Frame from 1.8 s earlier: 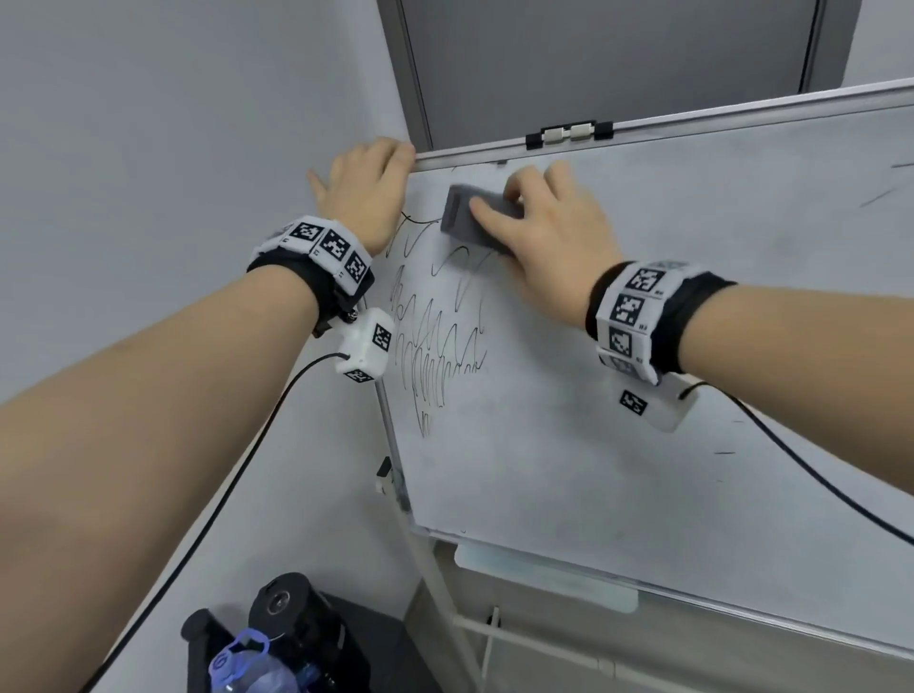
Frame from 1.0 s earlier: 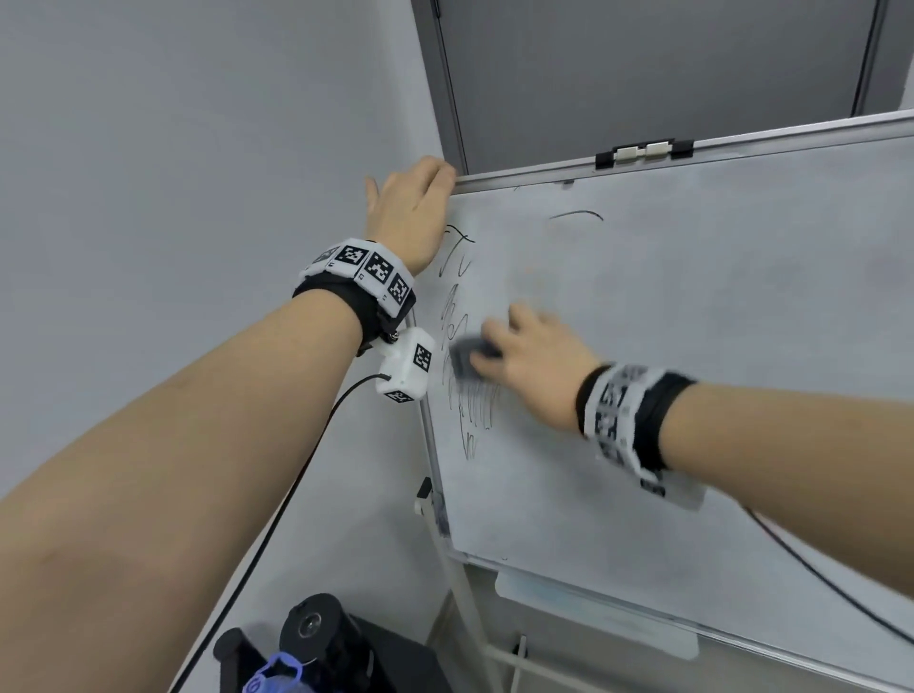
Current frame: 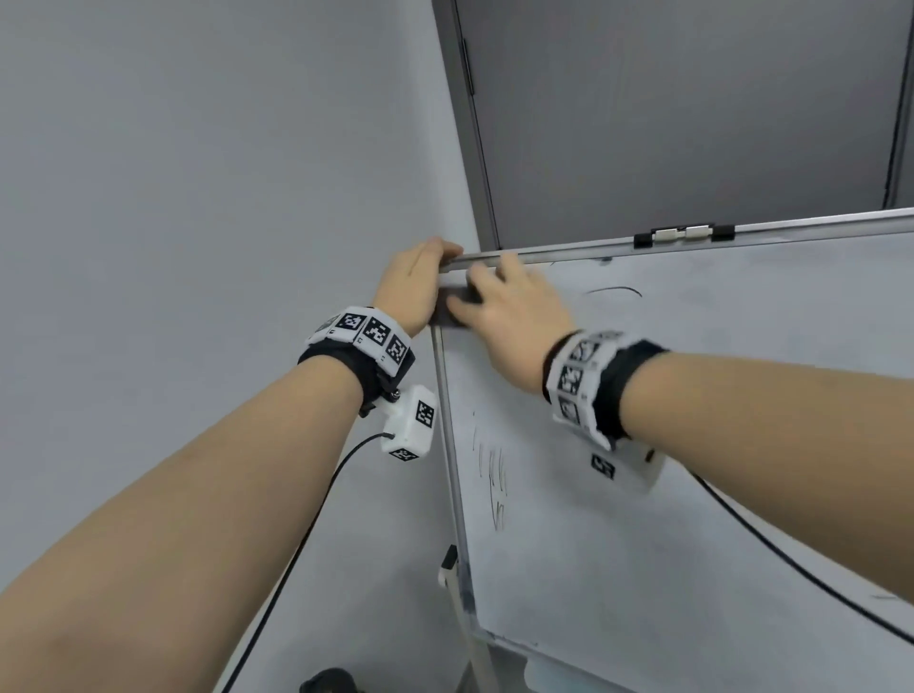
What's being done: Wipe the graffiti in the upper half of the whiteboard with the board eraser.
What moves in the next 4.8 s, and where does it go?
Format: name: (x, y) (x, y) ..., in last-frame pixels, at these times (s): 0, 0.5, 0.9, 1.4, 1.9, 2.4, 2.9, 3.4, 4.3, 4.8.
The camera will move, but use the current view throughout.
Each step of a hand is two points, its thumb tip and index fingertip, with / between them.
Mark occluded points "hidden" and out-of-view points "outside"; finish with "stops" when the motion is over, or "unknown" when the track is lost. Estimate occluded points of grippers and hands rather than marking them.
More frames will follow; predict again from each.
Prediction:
dark grey board eraser: (460, 306) (468, 337) (512, 405) (581, 320) (586, 287) (533, 327) (483, 497) (473, 436) (496, 597) (544, 663)
left hand: (439, 242)/(467, 257) (462, 252)/(472, 266) (500, 241)/(495, 260) (561, 213)/(552, 259) (518, 233)/(521, 259) (428, 258)/(416, 265) (435, 391)/(441, 407) (442, 432)/(459, 448) (454, 502)/(470, 528) (454, 528)/(468, 542)
right hand: (502, 320)/(477, 314) (511, 348)/(479, 337) (567, 425)/(538, 411) (633, 342)/(590, 321) (631, 306)/(592, 280) (567, 349)/(542, 320) (528, 522)/(491, 502) (508, 454)/(481, 435) (540, 612)/(524, 610) (582, 687)/(573, 676)

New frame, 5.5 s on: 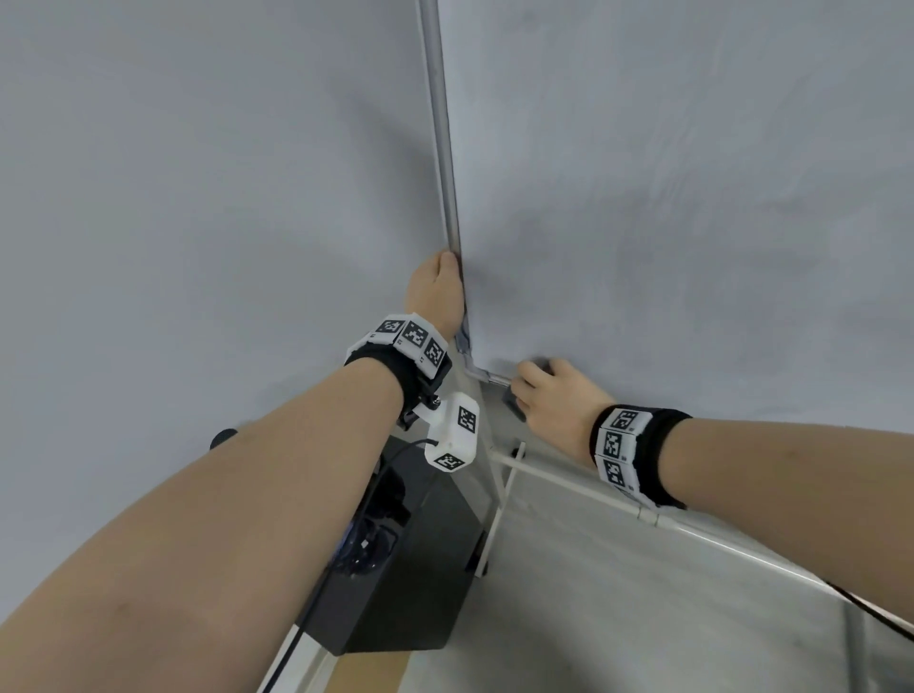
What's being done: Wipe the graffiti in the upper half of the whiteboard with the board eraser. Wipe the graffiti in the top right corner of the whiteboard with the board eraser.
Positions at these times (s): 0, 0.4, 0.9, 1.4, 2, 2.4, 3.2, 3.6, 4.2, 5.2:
dark grey board eraser: (526, 391) (491, 379) (655, 412) (852, 413) outside outside outside hidden hidden outside
left hand: (442, 257)/(460, 278) (434, 258)/(454, 278) (435, 260)/(447, 275) (637, 384)/(603, 402) unknown
right hand: (551, 418)/(543, 403) (509, 403)/(505, 392) (700, 438)/(686, 435) outside/(879, 403) outside outside outside unknown

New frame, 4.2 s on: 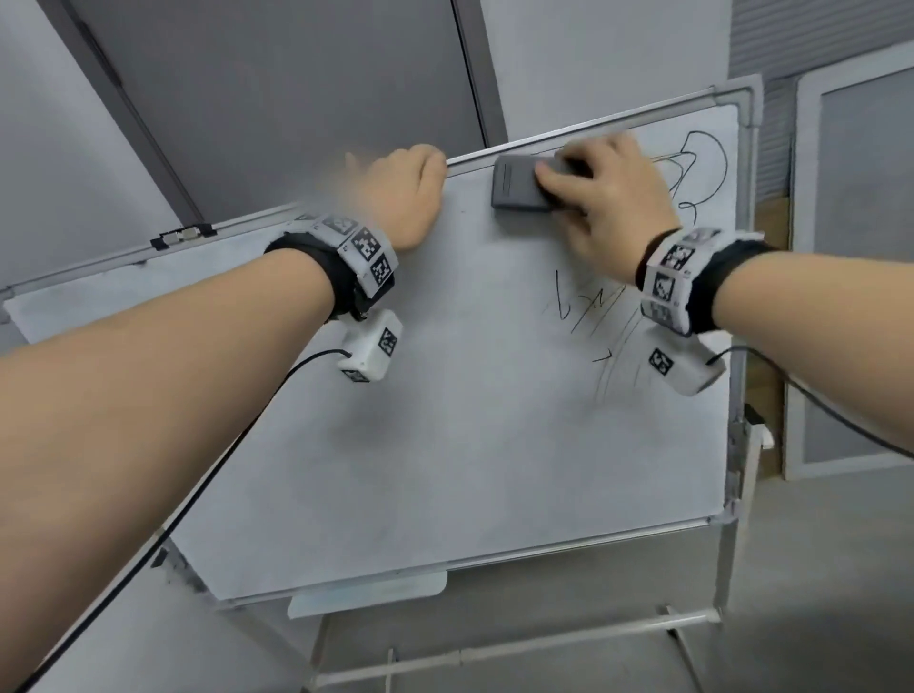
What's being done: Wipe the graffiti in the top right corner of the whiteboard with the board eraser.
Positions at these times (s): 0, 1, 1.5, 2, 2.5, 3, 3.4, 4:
dark grey board eraser: (531, 183) (598, 402) (625, 386) (655, 210) (684, 125) (690, 252) (670, 343) (644, 399)
left hand: (428, 152)/(432, 182) (507, 138)/(488, 163) (513, 137)/(487, 159) (523, 148)/(510, 150) (533, 157)/(515, 147) (532, 156)/(513, 147) (529, 151)/(509, 148) (529, 161)/(507, 150)
right hand: (574, 208)/(545, 173) (650, 391)/(605, 389) (666, 379)/(631, 374) (698, 222)/(669, 206) (725, 133)/(701, 115) (735, 264)/(708, 239) (702, 363)/(683, 341) (681, 412)/(654, 391)

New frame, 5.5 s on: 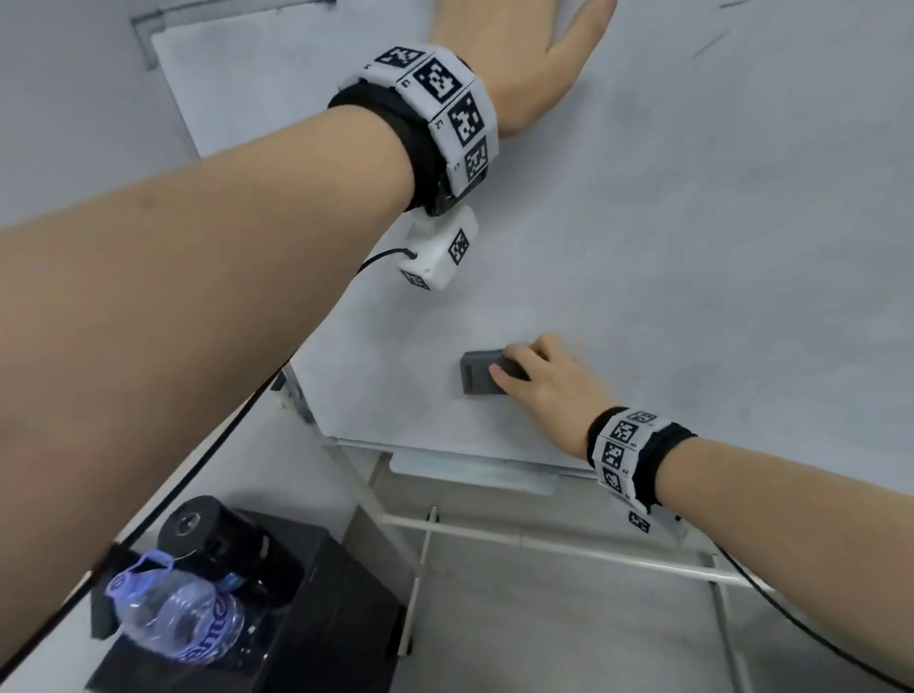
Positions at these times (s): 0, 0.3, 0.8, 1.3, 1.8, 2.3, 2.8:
dark grey board eraser: (490, 372) (476, 433) (460, 474) (472, 479) (475, 480) (434, 476) (413, 471)
left hand: outside/(543, 25) (533, 166)/(519, 128) (424, 452)/(415, 454) (399, 493)/(407, 502) (397, 487)/(408, 491) (359, 486)/(372, 488) (342, 486)/(352, 500)
right hand: (534, 392)/(503, 367) (514, 459)/(487, 428) (501, 500)/(481, 471) (507, 509)/(492, 480) (506, 505)/(497, 488) (469, 510)/(450, 482) (450, 504)/(436, 477)

